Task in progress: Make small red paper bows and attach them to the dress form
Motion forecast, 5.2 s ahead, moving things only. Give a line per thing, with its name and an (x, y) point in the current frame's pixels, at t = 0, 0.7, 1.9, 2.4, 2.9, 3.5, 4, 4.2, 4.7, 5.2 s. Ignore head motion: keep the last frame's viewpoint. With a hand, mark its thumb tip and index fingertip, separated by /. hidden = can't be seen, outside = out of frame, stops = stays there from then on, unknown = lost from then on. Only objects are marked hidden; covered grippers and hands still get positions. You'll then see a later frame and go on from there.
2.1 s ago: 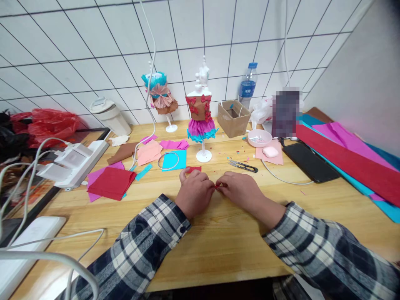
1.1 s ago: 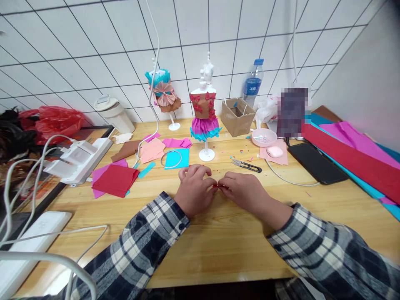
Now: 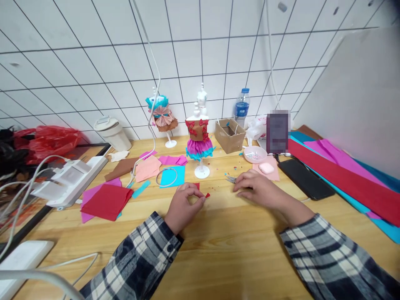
small red paper bow: (207, 196) (205, 193) (208, 191) (210, 193) (211, 194) (212, 197) (212, 209) (211, 204) (209, 193) (210, 194)
left hand: (204, 197)/(204, 199) (203, 195)/(201, 197) (205, 194)/(204, 197) (207, 196)/(206, 199) (209, 197)/(208, 199) (209, 199)/(210, 201) (208, 210)/(213, 212) (208, 205)/(209, 207) (207, 195)/(207, 197) (208, 195)/(206, 197)
right hand: (239, 193)/(234, 190) (233, 186)/(232, 188) (210, 196)/(213, 193) (210, 194)/(210, 193) (210, 194)/(210, 194) (212, 199)/(213, 202) (215, 205)/(215, 207) (213, 204)/(216, 207) (213, 197)/(211, 197) (211, 200)/(210, 201)

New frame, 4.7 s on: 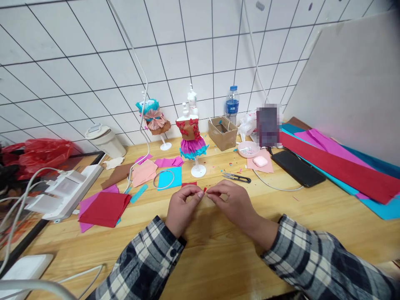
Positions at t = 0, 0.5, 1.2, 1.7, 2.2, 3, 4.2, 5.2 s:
small red paper bow: (204, 191) (206, 191) (208, 208) (207, 204) (206, 200) stops
left hand: (203, 193)/(203, 195) (203, 192)/(203, 195) (206, 212)/(210, 216) (204, 201)/(203, 204) (207, 201)/(205, 205) (208, 201)/(206, 205) (205, 199)/(203, 203) (210, 205)/(206, 193)
right hand: (209, 194)/(207, 194) (207, 197)/(207, 198) (212, 210)/(210, 213) (210, 208)/(204, 203) (207, 203)/(207, 200) (208, 201)/(206, 201) (208, 201)/(206, 194) (212, 198)/(211, 199)

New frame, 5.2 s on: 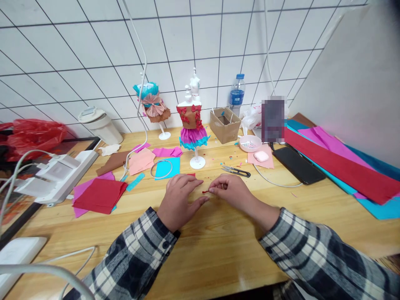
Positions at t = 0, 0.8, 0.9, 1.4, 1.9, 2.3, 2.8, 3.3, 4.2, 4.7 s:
small red paper bow: (205, 192) (205, 195) (206, 195) (206, 195) (198, 184) (202, 175) (204, 180) (204, 184) (208, 182) (211, 199)
black thread snips: (237, 171) (237, 171) (237, 171) (237, 171) (231, 170) (214, 173) (209, 182) (208, 182) (215, 180) (218, 186)
left hand: (208, 197)/(204, 184) (201, 196)/(206, 199) (203, 195)/(206, 191) (203, 195)/(205, 197) (197, 185)/(196, 188) (203, 176)/(201, 179) (207, 182)/(203, 184) (207, 183)/(204, 185) (205, 184)/(206, 183) (213, 202)/(209, 182)
right hand: (210, 190)/(209, 191) (207, 195)/(206, 195) (208, 192)/(206, 193) (209, 192)/(207, 192) (227, 170)/(232, 171) (217, 171)/(215, 182) (211, 180)/(212, 190) (210, 180)/(212, 191) (216, 171)/(213, 186) (212, 198)/(212, 197)

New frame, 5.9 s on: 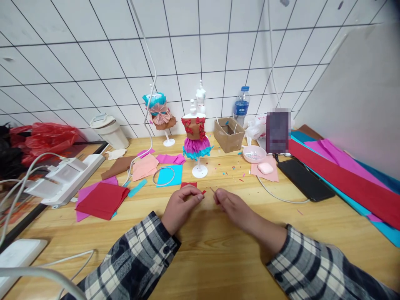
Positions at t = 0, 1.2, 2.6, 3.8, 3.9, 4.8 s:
small red paper bow: (204, 193) (208, 197) (198, 190) (195, 181) stops
black thread snips: (214, 193) (213, 202) (230, 187) stops
left hand: (204, 196)/(202, 199) (209, 199)/(208, 202) (198, 194)/(197, 192) (201, 198)/(195, 186) (201, 198)/(195, 185) (202, 199)/(194, 178)
right hand: (219, 188)/(219, 204) (213, 196)/(216, 212) (216, 183)/(216, 179) (204, 198)/(203, 200) (204, 198)/(203, 200) (207, 194)/(209, 196)

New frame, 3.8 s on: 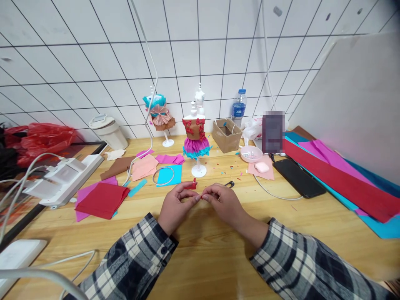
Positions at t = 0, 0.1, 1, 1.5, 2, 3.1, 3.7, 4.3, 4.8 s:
small red paper bow: (194, 180) (195, 179) (193, 179) (190, 175) (180, 175) (191, 179) (190, 176) stops
left hand: (201, 196)/(195, 185) (201, 195)/(195, 184) (202, 196)/(194, 177) (199, 193)/(191, 177) (182, 182)/(181, 178) (199, 195)/(192, 181) (202, 198)/(191, 179) (200, 194)/(190, 177) (200, 195)/(190, 175)
right hand: (204, 196)/(203, 198) (203, 196)/(203, 198) (206, 192)/(208, 194) (211, 189)/(207, 190) (211, 192)/(208, 192) (201, 195)/(200, 198) (201, 195)/(201, 199) (201, 193)/(199, 192) (205, 196)/(199, 194)

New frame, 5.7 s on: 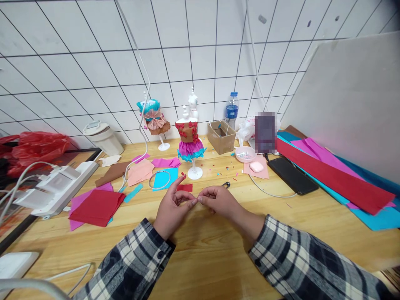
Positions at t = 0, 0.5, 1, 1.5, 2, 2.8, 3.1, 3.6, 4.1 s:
small red paper bow: (183, 174) (180, 174) (197, 195) (195, 193) (196, 192) (195, 195) stops
left hand: (199, 200)/(185, 176) (193, 196)/(181, 175) (191, 194)/(190, 193) (195, 197)/(196, 196) (194, 198)/(195, 197) (194, 196)/(195, 199) (196, 198)/(196, 204) (197, 198)/(197, 198) (196, 199)/(196, 203)
right hand: (197, 199)/(198, 201) (200, 194)/(202, 197) (201, 192)/(196, 197) (195, 194)/(197, 197) (195, 194)/(198, 197) (198, 197)/(197, 192) (198, 198)/(198, 198) (199, 196)/(199, 195) (195, 203)/(193, 196)

